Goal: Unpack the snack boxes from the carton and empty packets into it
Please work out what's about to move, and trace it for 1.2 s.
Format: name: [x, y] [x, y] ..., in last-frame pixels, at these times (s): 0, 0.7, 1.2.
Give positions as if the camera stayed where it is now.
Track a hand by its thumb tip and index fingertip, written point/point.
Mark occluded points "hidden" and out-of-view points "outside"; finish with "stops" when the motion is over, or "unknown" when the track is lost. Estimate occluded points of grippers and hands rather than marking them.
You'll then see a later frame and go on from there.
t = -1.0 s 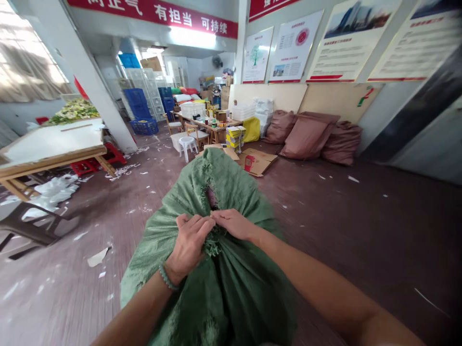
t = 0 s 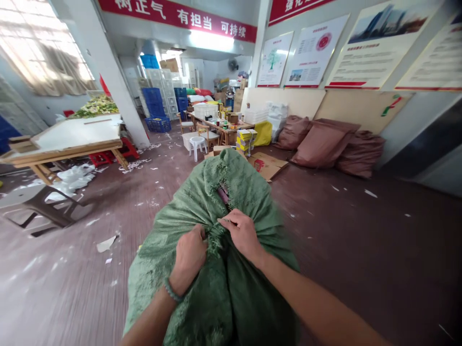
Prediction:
large green woven sack: [213, 252] [202, 263] [205, 255]
left hand: [205, 236]/[207, 239] [217, 236]/[215, 246] [218, 227]/[217, 233]
right hand: [218, 218]/[220, 225] [214, 227]/[223, 230] [222, 204]/[227, 212]

